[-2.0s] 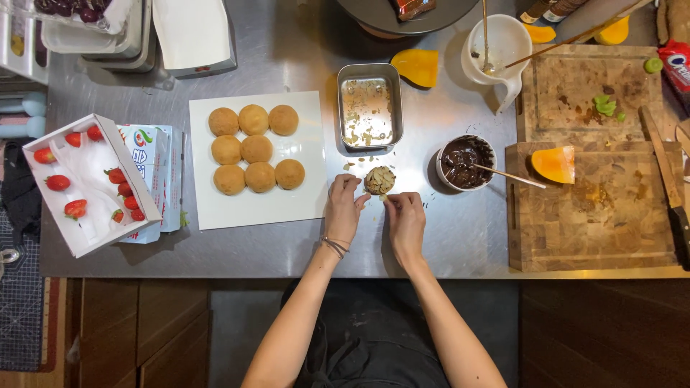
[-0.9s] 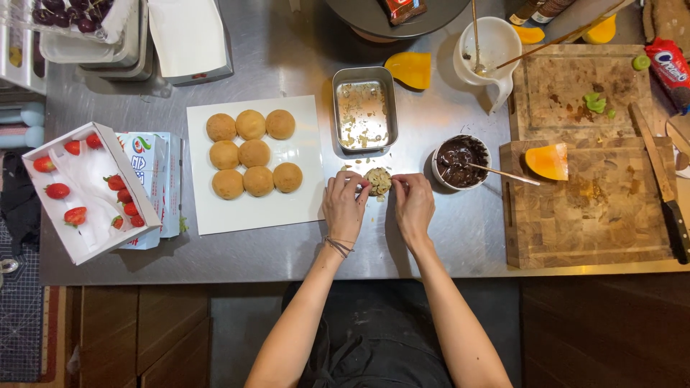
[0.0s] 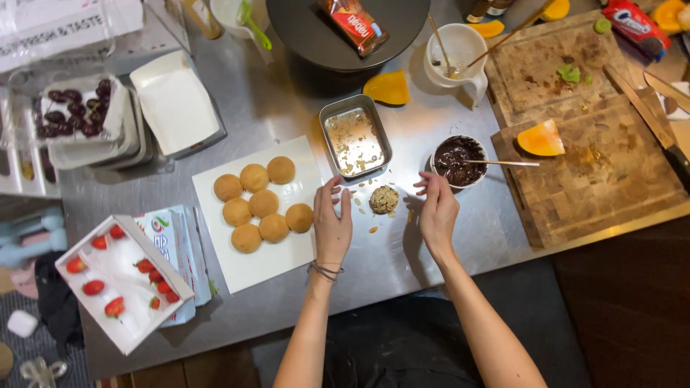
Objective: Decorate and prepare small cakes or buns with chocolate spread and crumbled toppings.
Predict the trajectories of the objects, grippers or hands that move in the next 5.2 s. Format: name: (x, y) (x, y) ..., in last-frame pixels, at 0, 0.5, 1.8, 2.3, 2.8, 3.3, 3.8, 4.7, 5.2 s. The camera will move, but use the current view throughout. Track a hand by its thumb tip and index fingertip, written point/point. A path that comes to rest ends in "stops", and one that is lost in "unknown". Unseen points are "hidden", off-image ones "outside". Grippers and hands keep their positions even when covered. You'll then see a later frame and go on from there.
left hand: (342, 192)/(336, 178) (441, 109)/(517, 82) outside outside outside outside outside outside outside
right hand: (434, 179)/(422, 175) (607, 187)/(555, 170) outside outside outside outside outside outside outside

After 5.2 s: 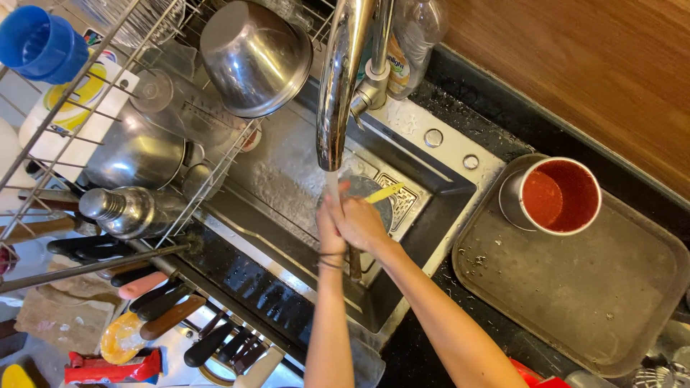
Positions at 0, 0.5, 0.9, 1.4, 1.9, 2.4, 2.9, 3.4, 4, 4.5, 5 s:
red mesh scrubber: (389, 184) (415, 159) (462, 144) (494, 174) (494, 174) (494, 174) (494, 174) (494, 174) hidden hidden hidden
left hand: (342, 200)/(336, 184) (343, 197)/(355, 187) (348, 174)/(343, 165) (341, 212)/(326, 195) (458, 317)/(451, 285) outside outside outside outside outside outside
right hand: (327, 196)/(338, 227) (445, 117)/(429, 142) (444, 171)/(450, 178) (446, 320)/(454, 289) outside outside outside outside outside outside outside

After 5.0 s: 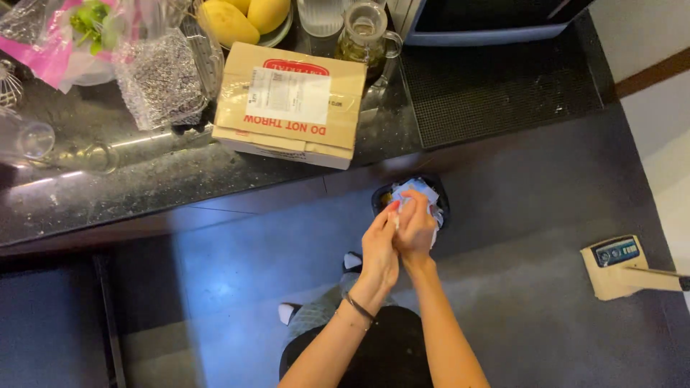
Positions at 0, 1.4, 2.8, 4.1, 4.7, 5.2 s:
left hand: (394, 213)/(402, 204) outside outside outside outside outside
right hand: (406, 203)/(406, 198) outside outside outside outside outside

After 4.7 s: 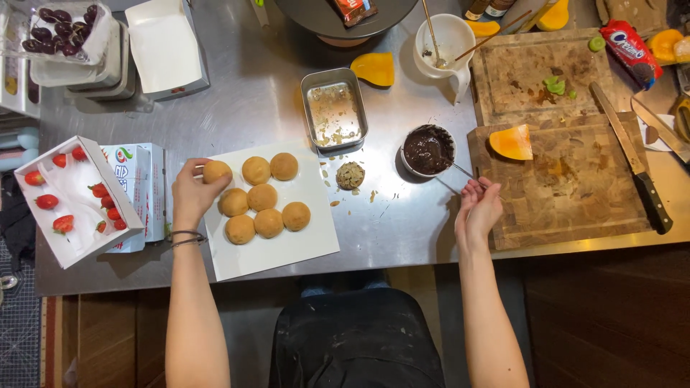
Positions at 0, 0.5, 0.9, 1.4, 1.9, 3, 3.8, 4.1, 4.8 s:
long metal spoon: (461, 170) (432, 160) (234, 191) (229, 188) (279, 177) (445, 185) (461, 192) (413, 163) (261, 177)
round golden bun: (217, 174) (170, 169) (154, 170) (144, 163) (163, 160) (238, 183) (224, 177) (218, 175) (218, 175)
round golden bun: (256, 170) (256, 170) (256, 170) (256, 170) (256, 170) (256, 170) (255, 176) (191, 147) (182, 134)
left hand: (228, 175)/(210, 163) (147, 169)/(182, 152) (132, 173)/(166, 160) (124, 165)/(165, 155) (156, 162)/(181, 155) (259, 184)/(243, 162) (264, 183)/(254, 164) (172, 151)/(200, 135) (149, 131)/(189, 127)
right hand: (498, 182)/(481, 177) (456, 172)/(444, 171) (238, 191)/(238, 189) (229, 189)/(229, 186) (301, 173)/(293, 177) (457, 195)/(451, 193) (473, 207)/(470, 200) (443, 177)/(425, 175) (264, 181)/(262, 177)

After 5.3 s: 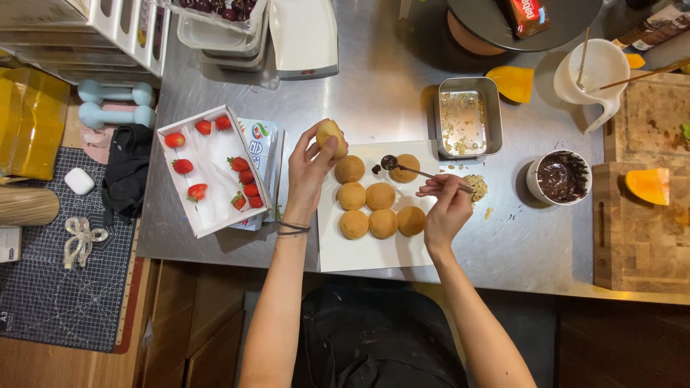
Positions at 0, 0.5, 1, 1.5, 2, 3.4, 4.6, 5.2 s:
long metal spoon: (429, 177) (466, 184) (639, 238) (575, 206) (557, 190) (467, 188) (623, 215) (541, 193)
round golden bun: (330, 136) (378, 172) (390, 185) hidden hidden hidden (385, 184) (385, 184)
round golden bun: (404, 168) (404, 168) (404, 168) (385, 185) (404, 177) (380, 165) (413, 182) (413, 182)
round golden bun: (351, 196) (351, 196) (351, 196) (351, 196) (351, 196) (351, 196) (351, 196) (370, 217)
left hand: (330, 140)/(328, 124) (383, 184)/(383, 155) (405, 188)/(399, 167) (401, 201)/(398, 168) (424, 192)/(414, 164) (400, 181)/(380, 147) (367, 194)/(350, 182) (386, 229)/(366, 209)
right hand: (447, 177)/(433, 179) (492, 194)/(480, 194) (686, 256)/(652, 244) (588, 212)/(578, 210) (589, 207)/(574, 202) (500, 194)/(481, 192) (662, 226)/(630, 219) (589, 208)/(566, 206)

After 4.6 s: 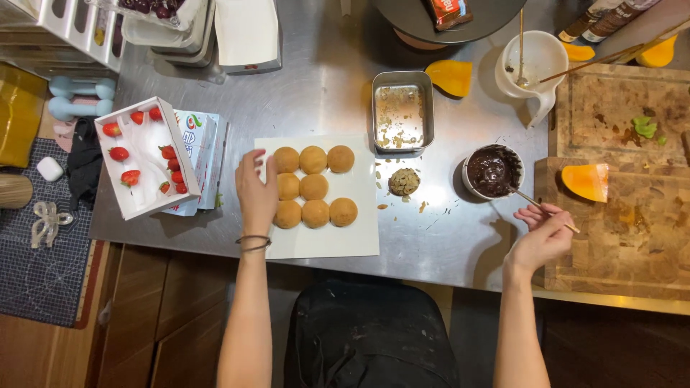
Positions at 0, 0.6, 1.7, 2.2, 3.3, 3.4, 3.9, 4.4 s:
long metal spoon: (534, 203) (450, 174) (296, 185) (379, 178) (507, 201) (499, 195) (439, 187) (314, 200)
round golden bun: (287, 186) (277, 191) (219, 170) (261, 178) hidden hidden (291, 182) (291, 182)
round golden bun: (314, 186) (314, 186) (314, 186) (314, 186) (301, 181) (302, 182) (262, 162) (244, 165)
left hand: (280, 161)/(267, 149) (306, 200)/(287, 178) (234, 171)/(242, 164) (281, 185)/(260, 166) (312, 191)/(289, 168) (311, 193)/(289, 168) (239, 156)/(263, 152) (219, 163)/(238, 157)
right hand: (565, 214)/(541, 207) (490, 189)/(471, 187) (302, 190)/(301, 189) (412, 188)/(396, 185) (534, 208)/(514, 201) (532, 210)/(514, 202) (472, 198)/(449, 194) (317, 207)/(316, 204)

